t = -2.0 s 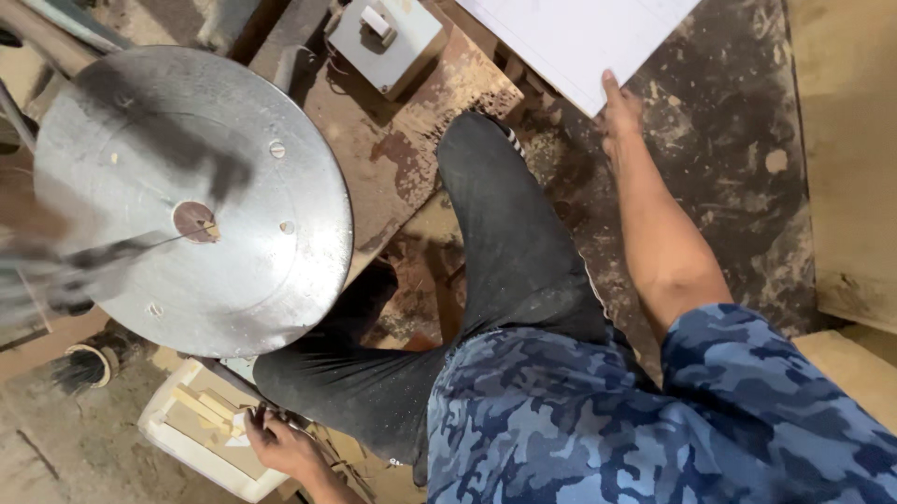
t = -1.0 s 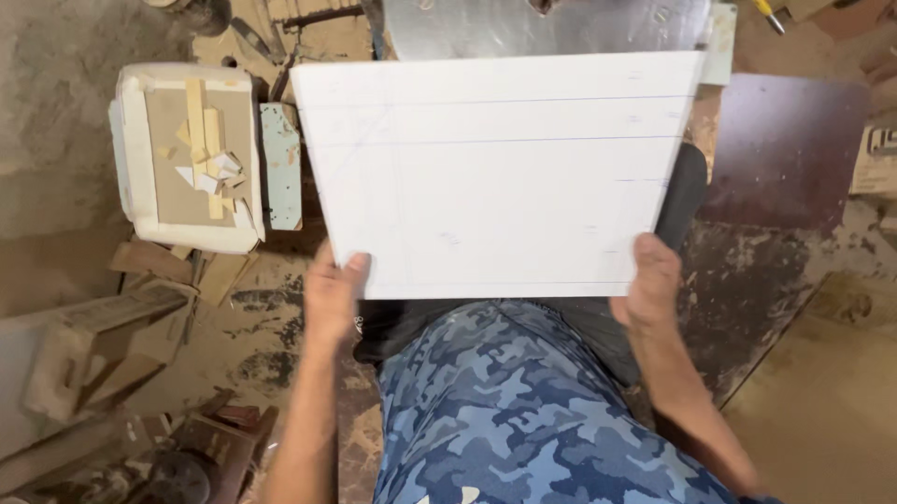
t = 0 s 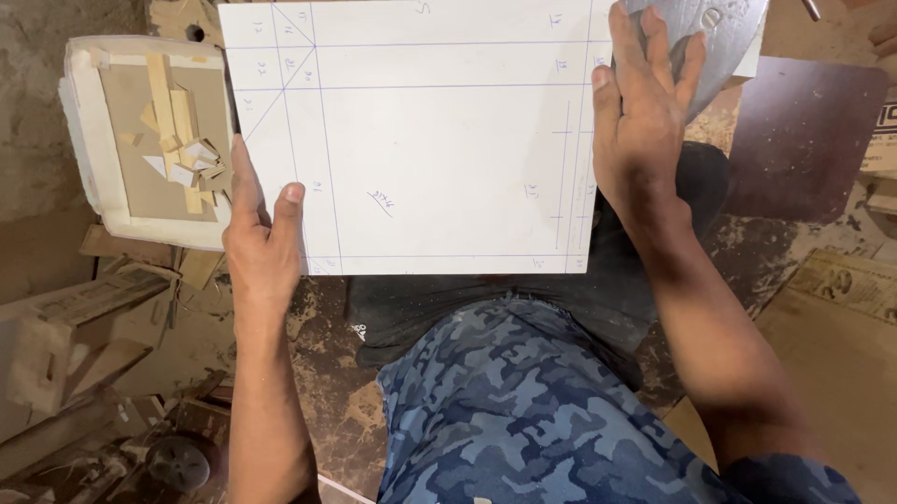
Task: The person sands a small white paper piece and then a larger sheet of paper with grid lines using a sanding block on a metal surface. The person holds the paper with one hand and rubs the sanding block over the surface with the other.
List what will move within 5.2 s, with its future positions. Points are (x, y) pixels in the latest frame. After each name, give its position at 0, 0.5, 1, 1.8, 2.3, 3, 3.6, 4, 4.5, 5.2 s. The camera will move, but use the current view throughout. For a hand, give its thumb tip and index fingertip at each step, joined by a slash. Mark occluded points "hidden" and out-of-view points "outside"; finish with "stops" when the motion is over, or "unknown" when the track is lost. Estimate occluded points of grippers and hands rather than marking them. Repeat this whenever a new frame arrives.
white board with blue grid lines: (423, 137) (423, 136) (421, 132) (422, 128) (431, 132) (421, 123) (426, 120) (424, 115) stops
left hand: (294, 185)/(238, 141) (296, 180)/(238, 140) (292, 180)/(238, 135) (295, 171)/(239, 129) (301, 174)/(243, 137) (295, 162)/(236, 118) (298, 166)/(244, 117) (298, 161)/(243, 112) (297, 158)/(242, 107) (297, 155)/(243, 105)
right hand: (602, 73)/(614, 18) (602, 66)/(611, 13) (600, 62)/(608, 11) (600, 61)/(608, 9) (604, 55)/(611, 4) (603, 59)/outside (608, 49)/outside (608, 45)/outside (612, 45)/outside (615, 35)/outside

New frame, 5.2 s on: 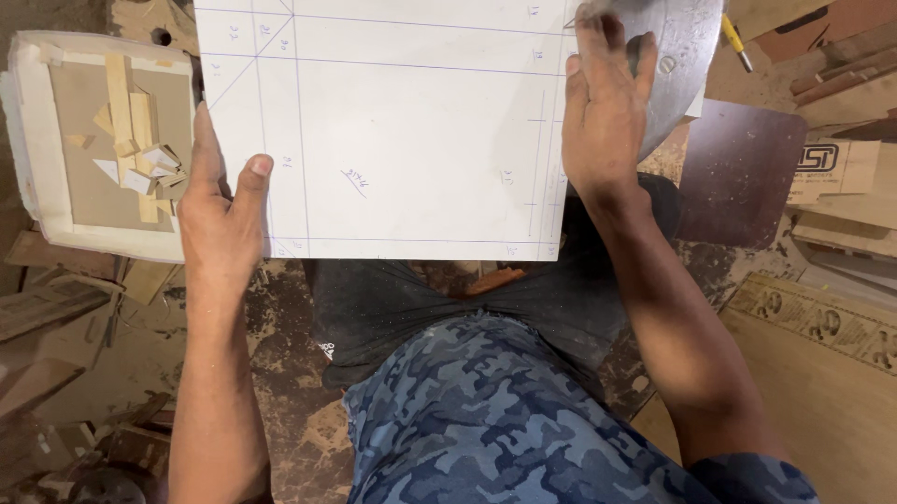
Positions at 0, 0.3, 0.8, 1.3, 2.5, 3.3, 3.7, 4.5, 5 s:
white board with blue grid lines: (395, 119) (394, 116) (394, 115) (398, 123) (393, 110) (393, 103) (393, 99) (391, 85) (382, 83)
left hand: (264, 160)/(206, 106) (265, 153)/(207, 105) (265, 152)/(206, 103) (267, 149)/(209, 94) (261, 135)/(203, 85) (263, 127)/(201, 79) (260, 122)/(200, 71) (251, 130)/(192, 74) (243, 110)/(184, 50)
right hand: (579, 61)/(586, 10) (578, 61)/(585, 13) (580, 62)/(588, 16) (582, 88)/(588, 37) (582, 73)/(588, 26) (581, 59)/(585, 10) (586, 56)/outside (573, 53)/outside (574, 46)/outside

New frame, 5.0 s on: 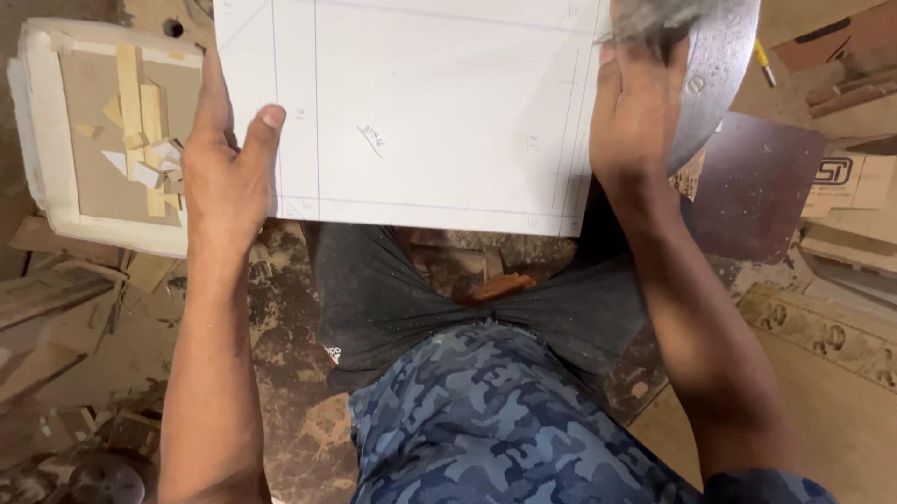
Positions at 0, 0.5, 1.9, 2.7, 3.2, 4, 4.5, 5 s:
left hand: (274, 115)/(217, 53) (283, 106)/(219, 50) (281, 91)/(221, 38) (277, 80)/(216, 25) (275, 76)/(224, 19) (274, 67)/(244, 23) (280, 51)/(259, 27) (274, 50)/(253, 19)
right hand: (608, 58)/(612, 11) (610, 54)/(613, 23) (619, 31)/(624, 23) (625, 27)/(631, 22) (640, 34)/(660, 18) (620, 56)/(610, 37) (615, 59)/(616, 36) (621, 51)/(619, 53)

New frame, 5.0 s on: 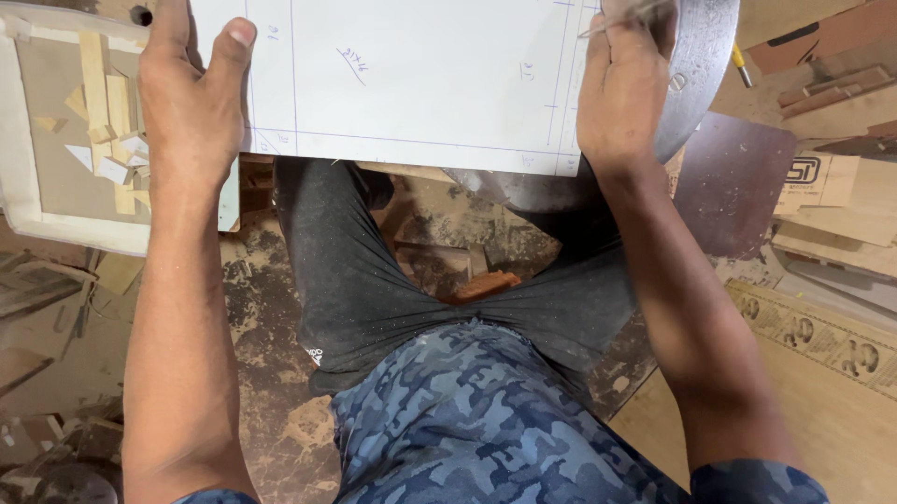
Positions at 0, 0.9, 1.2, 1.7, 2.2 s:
left hand: (240, 21)/outside (241, 10)/outside (239, 7)/outside outside/(220, 7) outside/(210, 5)
right hand: (601, 36)/(599, 37) (607, 14)/outside (605, 10)/(606, 4) outside (606, 2)/outside

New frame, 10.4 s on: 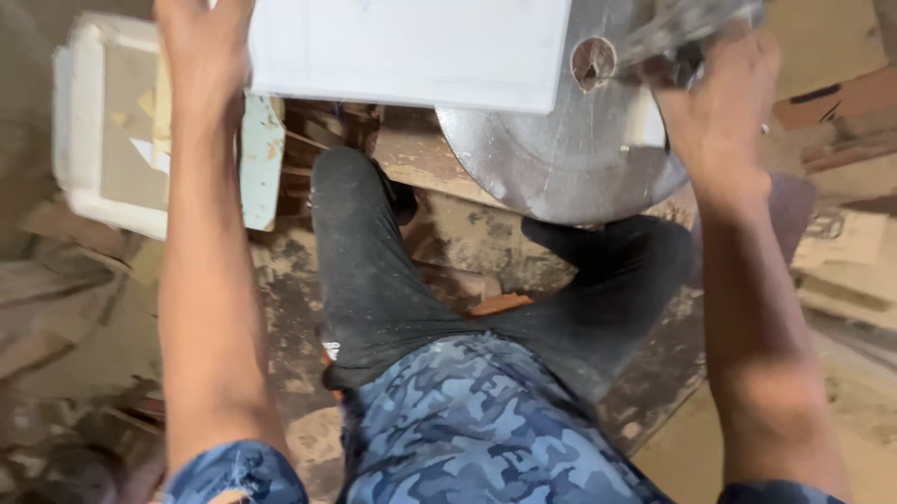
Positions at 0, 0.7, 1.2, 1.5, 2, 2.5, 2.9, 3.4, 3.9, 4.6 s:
white board with blue grid lines: (399, 42) (544, 375) (567, 306) (472, 243) (477, 216) (478, 196) (477, 194) stops
thin white offcut strip: (641, 118) (763, 210) (763, 210) (763, 210) hidden hidden hidden hidden hidden hidden
left hand: outside (419, 440)/(428, 366) (531, 335)/(571, 299) (354, 283)/(344, 262) (354, 236)/(347, 226) (360, 221)/(324, 164) (361, 220)/(326, 163) (362, 216)/(326, 160) (362, 213)/(328, 159) (362, 208)/(331, 152)
right hand: (651, 79)/(710, 18) (762, 265)/(751, 234) (650, 355)/(646, 338) (617, 275)/(584, 261) (615, 176)/(645, 124) (615, 167)/(646, 118) (615, 163)/(646, 115) (617, 160)/(649, 112) stops

